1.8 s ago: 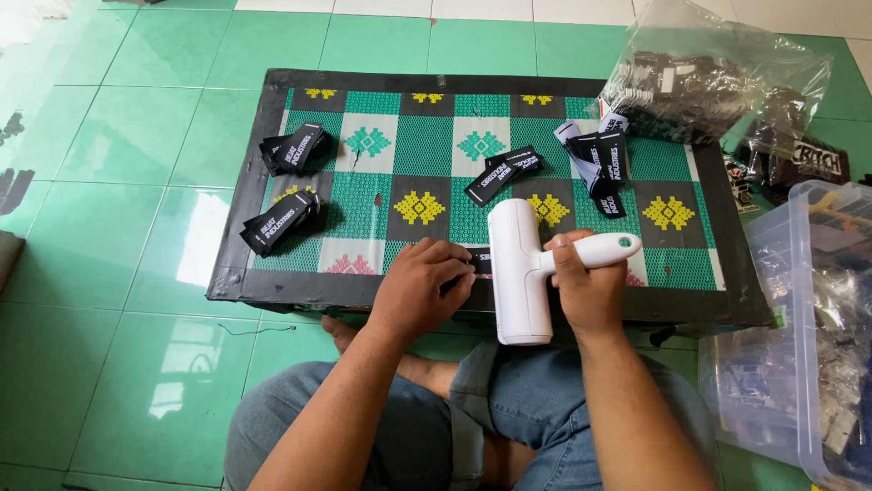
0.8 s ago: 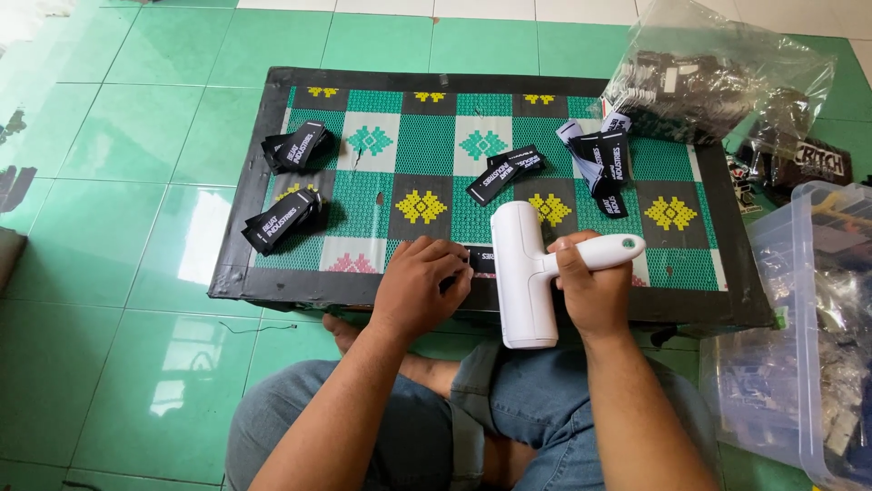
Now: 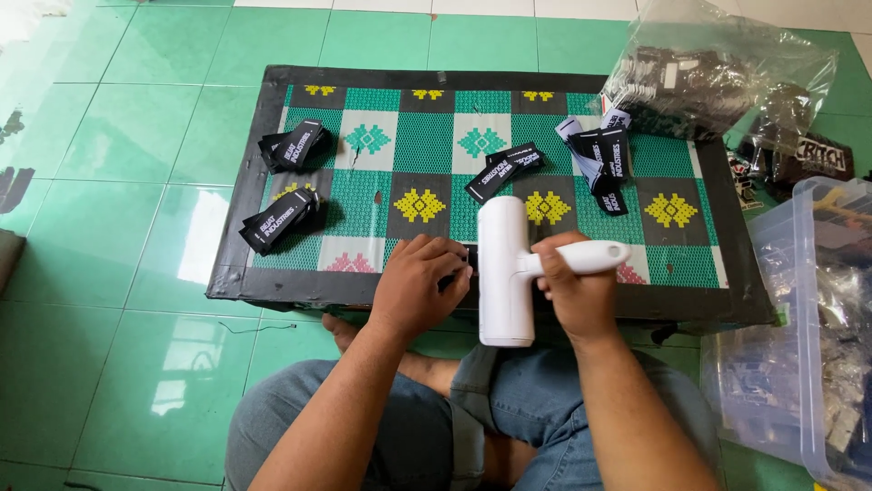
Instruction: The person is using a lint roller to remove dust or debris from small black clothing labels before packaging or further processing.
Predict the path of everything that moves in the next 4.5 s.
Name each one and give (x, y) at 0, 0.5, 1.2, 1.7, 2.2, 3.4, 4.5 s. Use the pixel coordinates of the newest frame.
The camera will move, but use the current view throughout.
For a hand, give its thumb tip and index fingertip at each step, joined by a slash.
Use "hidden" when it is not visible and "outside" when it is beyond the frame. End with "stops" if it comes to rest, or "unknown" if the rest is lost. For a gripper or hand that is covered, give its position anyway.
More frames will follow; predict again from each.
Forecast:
white lint roller: (520, 266) (542, 264) (523, 269) (545, 265) (527, 266) (526, 263) (582, 249)
black clothing label with white back: (471, 256) (479, 258) (474, 257) (481, 259) (476, 258) (476, 257) (496, 282)
left hand: (468, 269)/(465, 271) (467, 269)/(465, 271) (468, 269)/(465, 271) (468, 268)/(465, 272) (469, 268)/(465, 272) (468, 267)/(465, 270) (482, 301)/(493, 265)
right hand: (542, 244)/(535, 250) (564, 238)/(557, 247) (550, 243)/(540, 252) (568, 235)/(560, 246) (554, 241)/(543, 251) (554, 240)/(544, 247) (639, 219)/(610, 232)

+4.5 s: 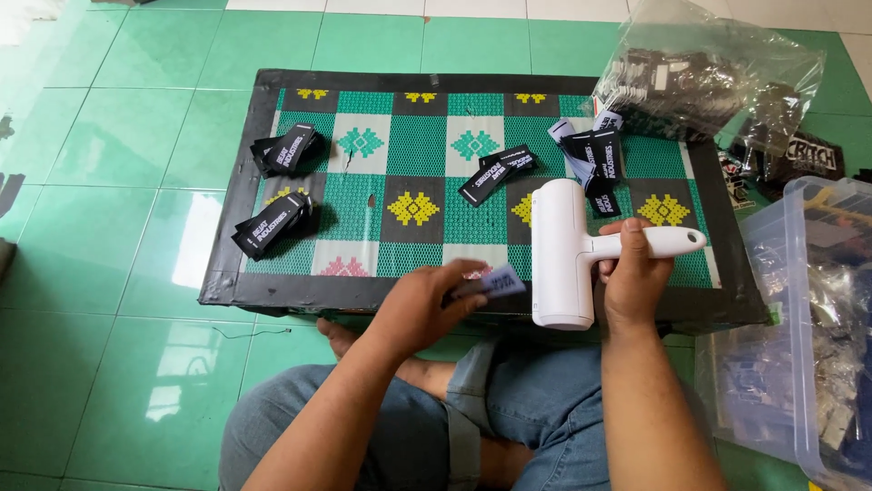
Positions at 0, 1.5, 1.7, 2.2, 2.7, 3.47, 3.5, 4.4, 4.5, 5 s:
white lint roller: (576, 250) (535, 267) (547, 264) (517, 269) (529, 269) (532, 269) (525, 271) (563, 257) stops
black clothing label with white back: (490, 284) (476, 263) (479, 263) (469, 256) (476, 262) (474, 261) (475, 262) (456, 252) (457, 252) (470, 265)
left hand: (477, 304)/(487, 267) (463, 280)/(467, 276) (464, 281)/(466, 278) (464, 280)/(466, 279) (464, 279)/(468, 276) (464, 280)/(468, 277) (464, 280)/(468, 277) (468, 288)/(472, 278) (461, 279)/(462, 266) (465, 276)/(464, 260)
right hand: (631, 219)/(603, 233) (559, 240)/(551, 250) (571, 239)/(566, 245) (544, 245)/(534, 252) (550, 247)/(545, 256) (564, 244)/(554, 254) (556, 246)/(546, 256) (607, 226)/(591, 238) stops

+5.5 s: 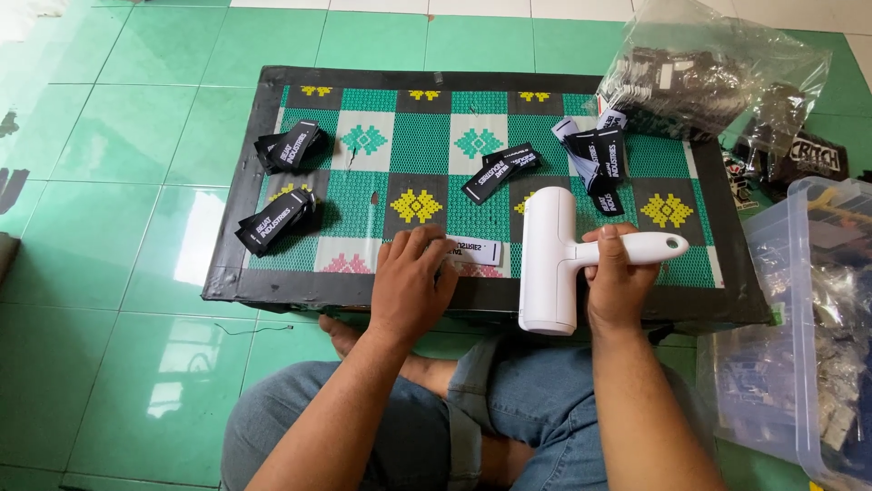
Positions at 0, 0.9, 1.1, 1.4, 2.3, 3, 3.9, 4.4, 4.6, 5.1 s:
white lint roller: (563, 256) (516, 264) (525, 264) (536, 263) (505, 261) (516, 258) (548, 257) (566, 255) (565, 246) (564, 248)
black clothing label with white back: (470, 251) (469, 251) (472, 253) (474, 255) (461, 250) (468, 254) (476, 257) (484, 258) (494, 264) (363, 241)
left hand: (450, 261)/(454, 248) (458, 274)/(467, 265) (458, 274)/(468, 263) (458, 273)/(468, 264) (450, 270)/(460, 269) (451, 267)/(461, 265) (450, 269)/(460, 266) (453, 271)/(465, 258) (483, 298)/(486, 269) (464, 321)/(480, 311)
right hand: (610, 224)/(590, 237) (542, 237)/(532, 248) (550, 237)/(541, 247) (561, 236)/(553, 246) (538, 237)/(528, 243) (534, 239)/(537, 240) (567, 237)/(570, 238) (592, 229)/(591, 234) (601, 215)/(591, 224) (594, 218)/(584, 226)

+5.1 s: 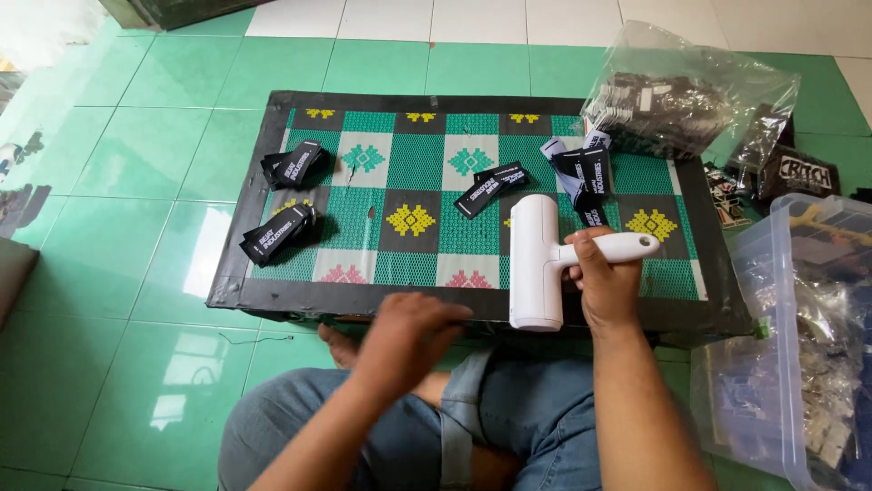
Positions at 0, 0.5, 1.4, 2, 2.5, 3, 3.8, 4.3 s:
white lint roller: (550, 258) (549, 256) (548, 256) (548, 256) (544, 256) (509, 272) (490, 279) (512, 275)
black clothing label with white back: (360, 250) (245, 228) (269, 236) stops
black clothing label with white lettering: (480, 195) (480, 195) (480, 192) (449, 257) (459, 262) (453, 270) (443, 271) (455, 272)
left hand: (454, 327)/(469, 317) (259, 232)/(252, 217) (470, 210)/(452, 186) (430, 266)/(425, 269) (435, 262)/(439, 255) (448, 280)/(453, 268) stops
right hand: (578, 230)/(570, 237) (576, 229)/(568, 237) (576, 228)/(567, 237) (573, 230)/(566, 239) (577, 229)/(565, 239) (552, 249)/(535, 257) (507, 254)/(504, 263) (531, 250)/(529, 257)

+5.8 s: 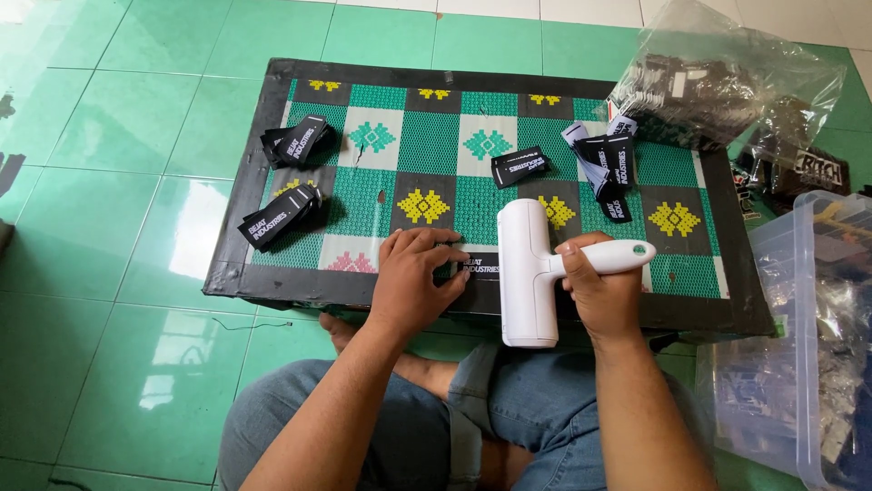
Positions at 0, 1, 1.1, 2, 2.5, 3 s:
white lint roller: (541, 267) (513, 262) (516, 263) (504, 260) (515, 261) (535, 261)
black clothing label with white lettering: (477, 266) (462, 264) (465, 264) (455, 264) (465, 262) (476, 264)
right hand: (566, 240)/(561, 248) (533, 249)/(535, 244) (538, 248)/(538, 245) (531, 246)/(526, 241) (535, 246)/(536, 242) (560, 248)/(557, 245)

